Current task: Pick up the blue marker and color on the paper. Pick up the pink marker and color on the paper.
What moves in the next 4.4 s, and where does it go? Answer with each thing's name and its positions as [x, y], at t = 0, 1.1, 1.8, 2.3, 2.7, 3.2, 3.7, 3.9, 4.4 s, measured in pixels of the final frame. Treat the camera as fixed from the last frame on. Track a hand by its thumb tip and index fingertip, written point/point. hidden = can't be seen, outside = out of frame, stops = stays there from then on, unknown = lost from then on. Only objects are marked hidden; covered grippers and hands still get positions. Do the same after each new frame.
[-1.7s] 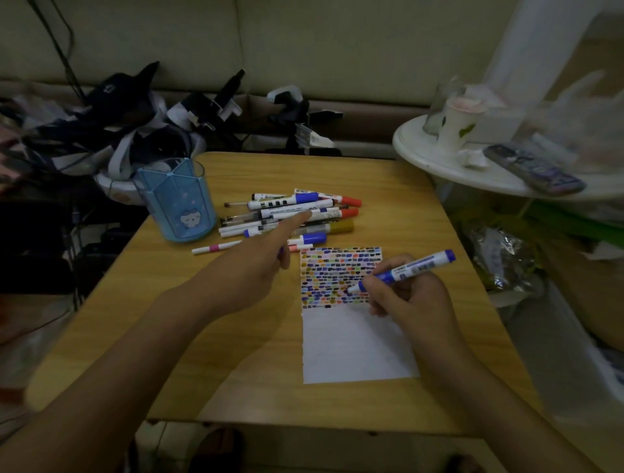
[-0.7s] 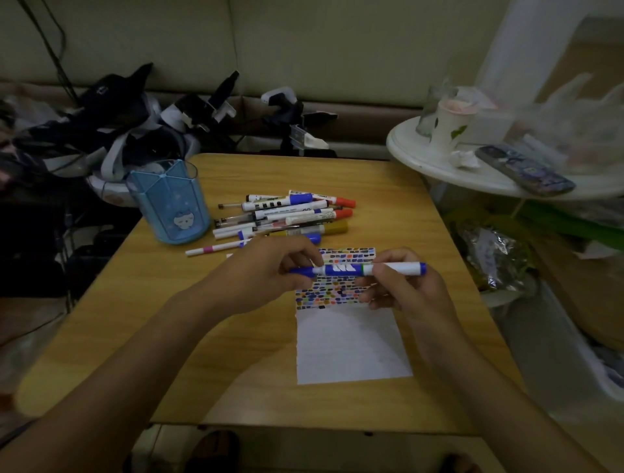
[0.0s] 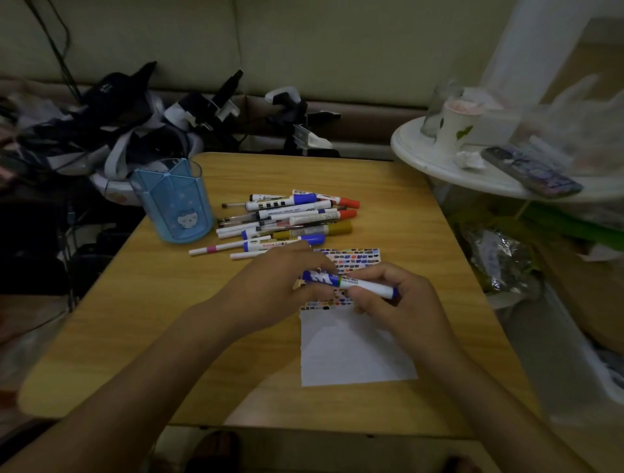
blue and white marker with blue label: [343, 283] [327, 276] outside outside outside hidden hidden hidden hidden
thin white marker with light pink band: [261, 254] [261, 254] [261, 254] [261, 254] [261, 254] [261, 254] [274, 259] [281, 255] [320, 248]
left hand: [335, 286]/[341, 265] [312, 275]/[329, 244] outside outside outside [252, 273]/[248, 244] [247, 265]/[253, 253] [251, 260]/[258, 252] [298, 262]/[301, 250]
right hand: [350, 291]/[350, 278] [336, 280]/[334, 273] [212, 338]/[213, 328] [107, 390]/[112, 378] [152, 368]/[147, 356] [345, 326]/[335, 310] [367, 333]/[354, 310] [362, 335]/[349, 306] [350, 313]/[344, 270]

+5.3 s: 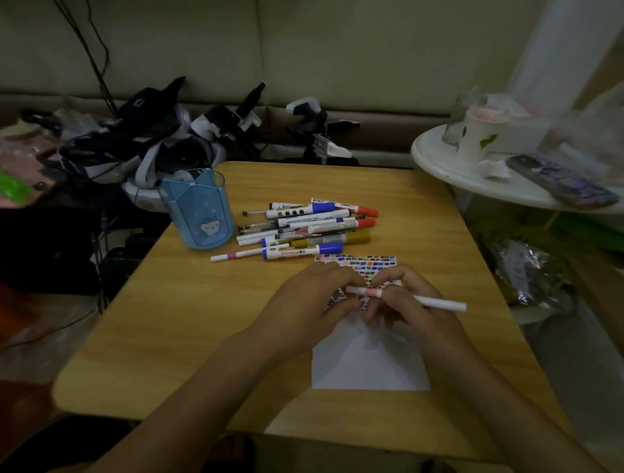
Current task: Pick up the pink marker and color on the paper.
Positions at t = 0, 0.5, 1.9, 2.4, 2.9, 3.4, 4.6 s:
thin white marker with light pink band: [405, 297] [398, 301] [404, 299] [394, 299] stops
left hand: [360, 299]/[367, 287] [351, 299]/[349, 302] [337, 338]/[343, 278] stops
right hand: [379, 285]/[370, 288] [371, 294]/[358, 298] [368, 308]/[367, 302] [363, 307]/[359, 306] [361, 308]/[358, 309] stops

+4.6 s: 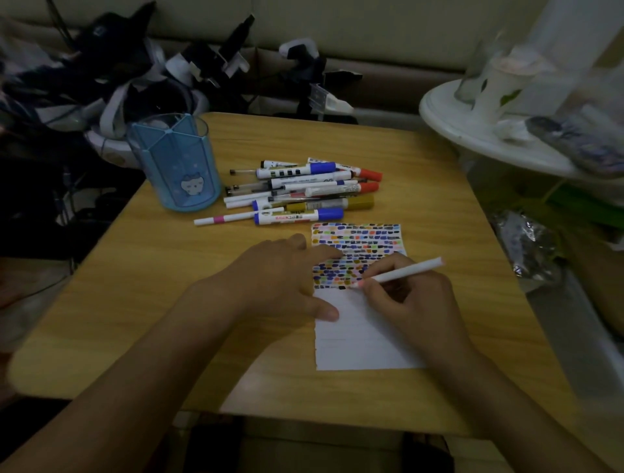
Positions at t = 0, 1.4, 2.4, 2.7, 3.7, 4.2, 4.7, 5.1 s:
thin white marker with light pink band: [400, 273] [400, 272] [398, 273] [408, 264] [403, 259] [386, 261] [383, 262] [378, 253]
left hand: [342, 311]/[345, 245] [342, 311]/[345, 244] [341, 313]/[346, 245] [336, 283]/[335, 237] [348, 279]/[353, 267] [346, 282]/[359, 264] [337, 280]/[364, 258] [349, 277]/[353, 267]
right hand: [363, 281]/[363, 280] [362, 282]/[361, 281] [364, 282]/[362, 280] [370, 272]/[375, 266] [395, 258]/[388, 255] [373, 265]/[369, 263] [368, 264]/[365, 268] [361, 256]/[357, 261]

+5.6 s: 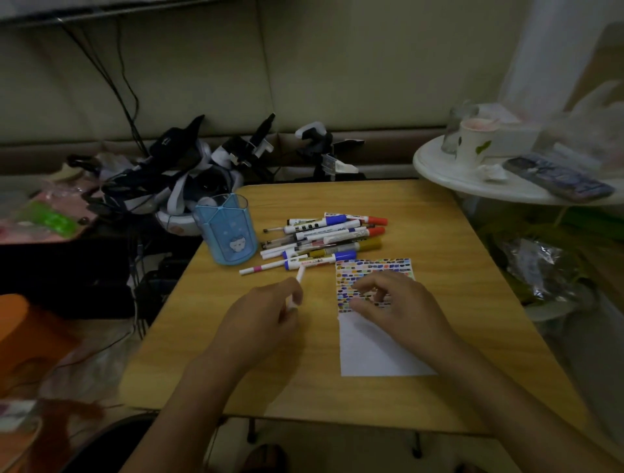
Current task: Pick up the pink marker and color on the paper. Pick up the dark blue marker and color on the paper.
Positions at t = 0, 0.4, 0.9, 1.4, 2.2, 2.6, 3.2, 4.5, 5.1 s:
thin white marker with light pink band: [293, 291] [258, 302] [261, 302] [264, 296] stops
thick white marker with dark blue cap: [321, 260] [321, 260] [321, 260] [321, 260] [326, 263] [356, 266] [389, 286] [401, 286] [402, 288]
left hand: [297, 306]/[305, 296] [268, 303]/[270, 295] [272, 296]/[273, 276] [298, 266]/[298, 243] [307, 273]/[311, 258] [342, 281]/[344, 266] [365, 289]/[376, 262] [388, 293]/[385, 296] [395, 292]/[396, 299]
right hand: [351, 301]/[351, 287] [350, 307]/[347, 295] [359, 305]/[351, 295] [357, 322]/[354, 280] [364, 325]/[359, 282] [365, 307]/[362, 252] [370, 287]/[363, 282] [378, 274]/[379, 298] [388, 279]/[388, 303]

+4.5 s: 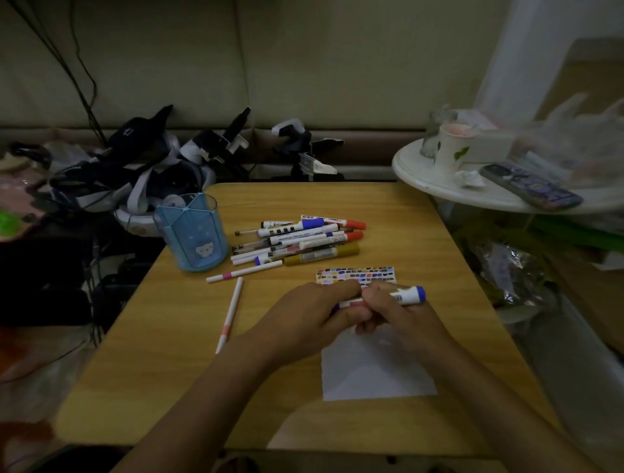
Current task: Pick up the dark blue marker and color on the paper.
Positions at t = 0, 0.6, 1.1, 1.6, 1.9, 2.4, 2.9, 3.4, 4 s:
thick white marker with dark blue cap: [380, 299] [382, 303] [407, 293] [398, 303] stops
left hand: [367, 307]/[364, 310] [374, 307]/[375, 313] [342, 343]/[340, 278] [342, 350]/[339, 288] stops
right hand: [356, 286]/[357, 311] [367, 293]/[367, 318] [389, 281]/[373, 290] [365, 309]/[368, 308] [366, 314]/[366, 311] stops

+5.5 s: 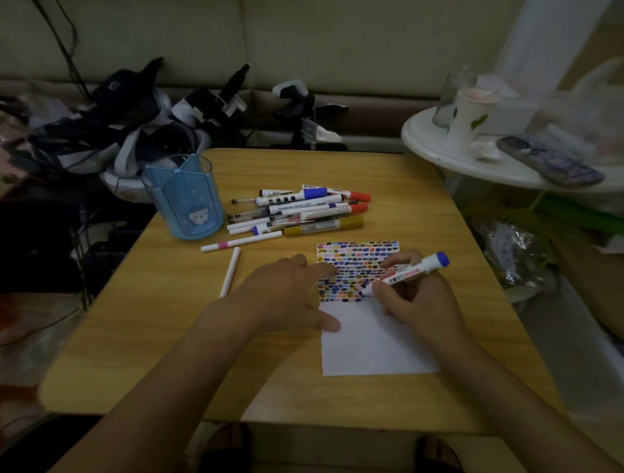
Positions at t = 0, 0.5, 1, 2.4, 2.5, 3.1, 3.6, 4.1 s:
thick white marker with dark blue cap: [406, 275] [410, 267] [387, 259] [356, 274] [354, 274] [323, 284] [261, 287] [258, 284]
left hand: [343, 322]/[341, 261] [319, 283]/[341, 249] [321, 275]/[348, 223] [332, 288]/[331, 281] [333, 289]/[331, 282] [325, 300]/[340, 264] [277, 269]/[278, 257] [274, 274]/[273, 261]
right hand: [374, 283]/[379, 270] [387, 263]/[389, 259] [376, 254]/[376, 253] [351, 272]/[352, 270] [349, 270]/[349, 272] [340, 253]/[335, 277] [329, 281]/[326, 267] [333, 279]/[328, 270]

